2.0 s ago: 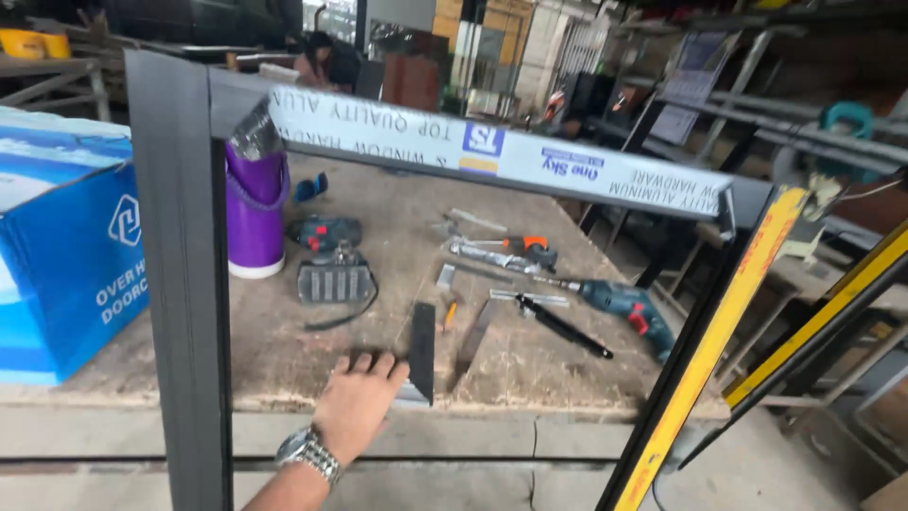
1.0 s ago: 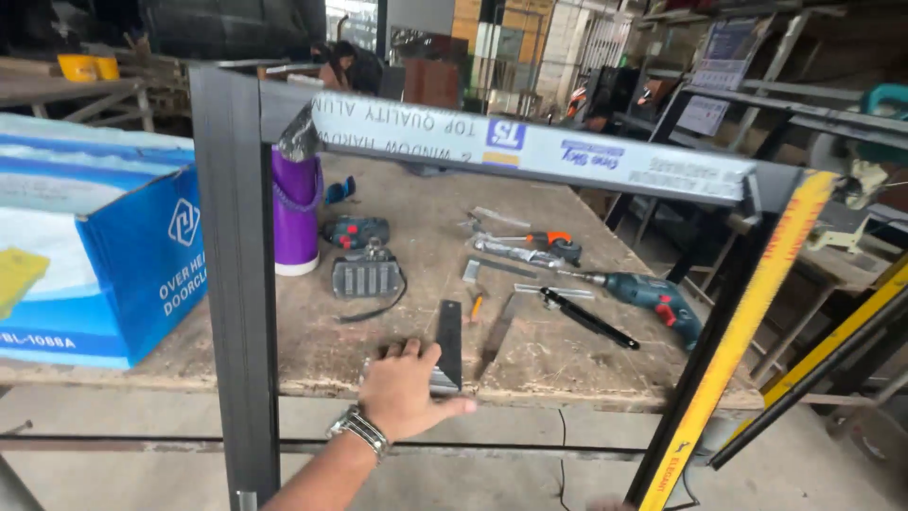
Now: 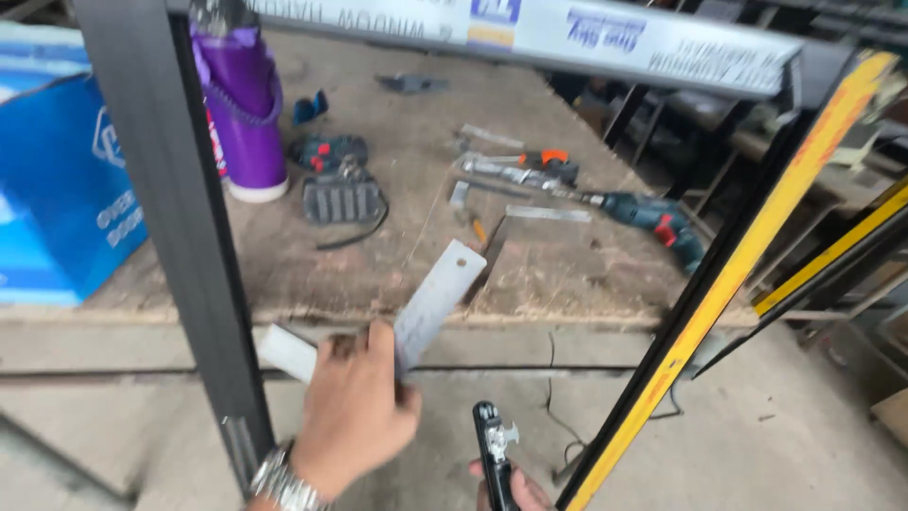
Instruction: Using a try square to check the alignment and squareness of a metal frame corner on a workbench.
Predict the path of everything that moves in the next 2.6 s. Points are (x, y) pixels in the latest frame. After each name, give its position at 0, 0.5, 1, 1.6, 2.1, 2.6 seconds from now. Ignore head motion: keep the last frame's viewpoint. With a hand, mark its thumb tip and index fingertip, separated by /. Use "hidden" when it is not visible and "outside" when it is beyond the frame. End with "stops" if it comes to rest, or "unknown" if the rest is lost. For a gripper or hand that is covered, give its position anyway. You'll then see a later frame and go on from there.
silver L-shaped try square: (416, 328) outside outside outside outside outside
black sliding door latch with metal hook: (498, 476) outside outside outside outside outside
left hand: (407, 394)/(386, 354) outside outside outside outside outside
right hand: (515, 483)/(466, 470) outside outside outside outside outside

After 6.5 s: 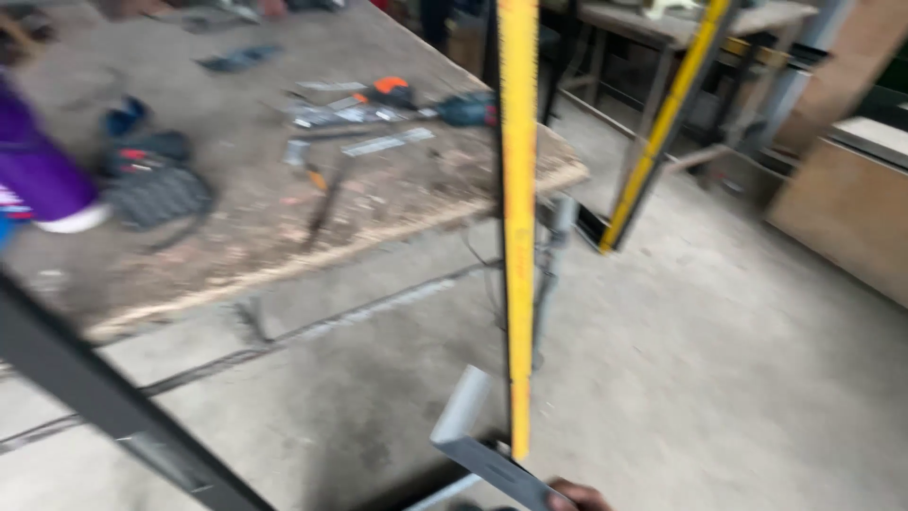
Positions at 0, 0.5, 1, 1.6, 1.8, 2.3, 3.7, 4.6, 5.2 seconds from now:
silver L-shaped try square: (488, 466) (455, 453) (424, 442) (320, 432) (290, 420) (266, 426) (309, 436) (345, 435) (342, 433)
black sliding door latch with metal hook: hidden hidden (459, 424) (406, 431) (384, 418) (392, 410) (363, 426) (383, 434) (379, 434)

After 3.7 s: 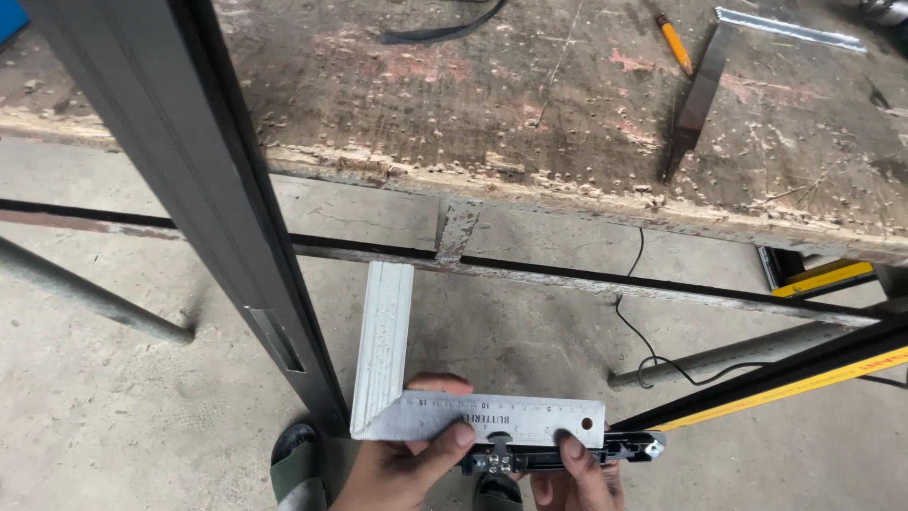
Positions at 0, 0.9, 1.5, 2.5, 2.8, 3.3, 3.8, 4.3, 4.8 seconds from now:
silver L-shaped try square: (468, 417) (501, 430) (500, 428) (500, 427) (501, 427) (502, 426) (495, 423) (495, 423) (489, 416)
left hand: (465, 426)/(467, 391) (442, 432)/(429, 414) (443, 430)/(432, 417) (440, 430)/(431, 413) (442, 430)/(431, 413) (447, 428)/(433, 406) (440, 423)/(432, 402) (440, 423)/(432, 400) (438, 417)/(444, 398)
right hand: (569, 437)/(573, 424) (570, 455)/(594, 422) (569, 456)/(594, 423) (566, 455)/(586, 423) (567, 456)/(592, 421) (571, 456)/(589, 421) (582, 454)/(584, 419) (578, 457)/(589, 419) (579, 440)/(564, 411)

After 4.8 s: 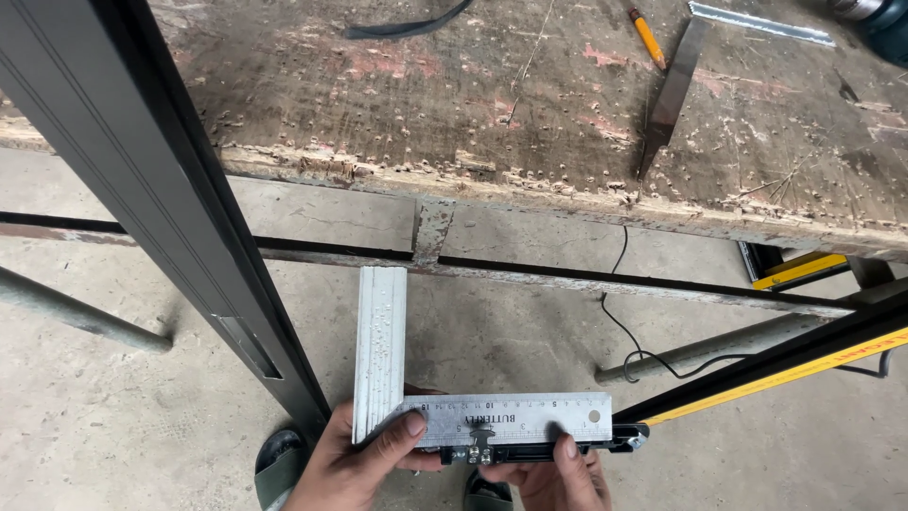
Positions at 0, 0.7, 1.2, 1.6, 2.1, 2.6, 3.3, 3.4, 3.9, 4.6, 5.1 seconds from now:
left hand: (420, 422)/(426, 402) (422, 429)/(431, 413) (423, 419)/(437, 406) (430, 423)/(444, 410) (429, 426)/(440, 410) (424, 418)/(434, 411) (422, 419)/(432, 415) (422, 417)/(430, 412) (422, 419)/(433, 411) (421, 418)/(432, 408) (425, 419)/(440, 406)
right hand: (564, 439)/(549, 411) (506, 471)/(513, 425) (520, 462)/(522, 416) (529, 461)/(515, 431) (525, 460)/(524, 423) (553, 446)/(508, 436) (612, 424)/(567, 439) (610, 424)/(569, 435) (597, 434)/(565, 449) (564, 461)/(545, 433) (568, 444)/(547, 412)

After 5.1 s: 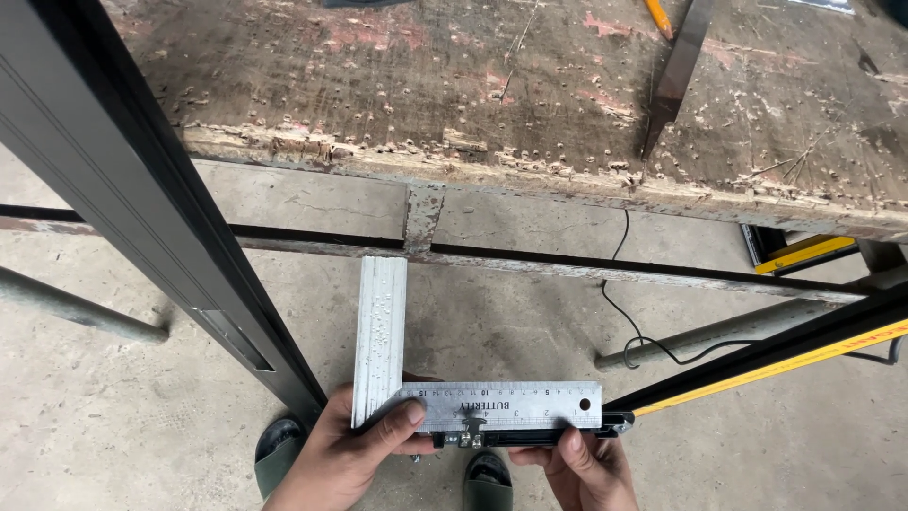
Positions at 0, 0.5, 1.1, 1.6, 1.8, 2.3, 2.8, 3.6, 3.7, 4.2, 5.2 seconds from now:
left hand: (420, 411)/(435, 396) (416, 410)/(428, 397) (420, 417)/(439, 407) (418, 417)/(436, 405) (417, 419)/(433, 408) (418, 417)/(434, 409) (419, 419)/(439, 411) (423, 421)/(442, 416) (425, 421)/(444, 417) (425, 422)/(431, 411) (426, 421)/(444, 420)
right hand: (567, 433)/(546, 401) (564, 428)/(555, 394) (508, 454)/(513, 408) (507, 458)/(509, 419) (507, 457)/(509, 415) (506, 453)/(509, 413) (512, 461)/(525, 427) (516, 457)/(521, 417) (516, 456)/(520, 416) (519, 454)/(530, 407) (516, 457)/(520, 418)

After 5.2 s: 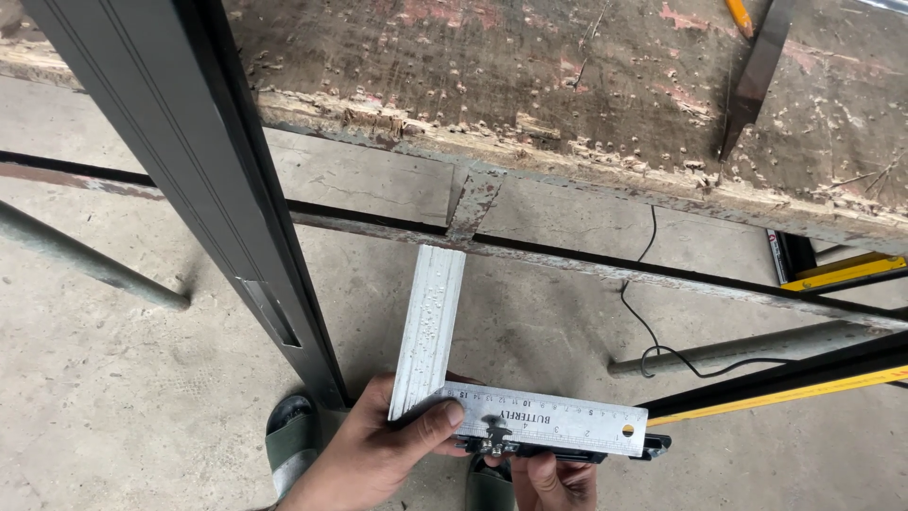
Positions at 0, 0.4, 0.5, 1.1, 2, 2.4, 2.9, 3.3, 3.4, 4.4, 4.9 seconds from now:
left hand: (461, 411)/(475, 412) (460, 411)/(471, 413) (461, 412)/(475, 407) (459, 412)/(473, 407) (460, 412)/(472, 405) (461, 411)/(476, 402) (459, 409)/(470, 406) (460, 411)/(478, 406) (461, 411)/(479, 403) (446, 398)/(448, 385) (451, 398)/(454, 385)
right hand: (543, 455)/(548, 417) (540, 456)/(570, 407) (540, 456)/(573, 407) (539, 456)/(571, 407) (541, 456)/(574, 402) (538, 454)/(568, 402) (535, 451)/(564, 404) (534, 453)/(563, 414) (536, 453)/(563, 410) (541, 453)/(574, 403) (545, 455)/(587, 402)

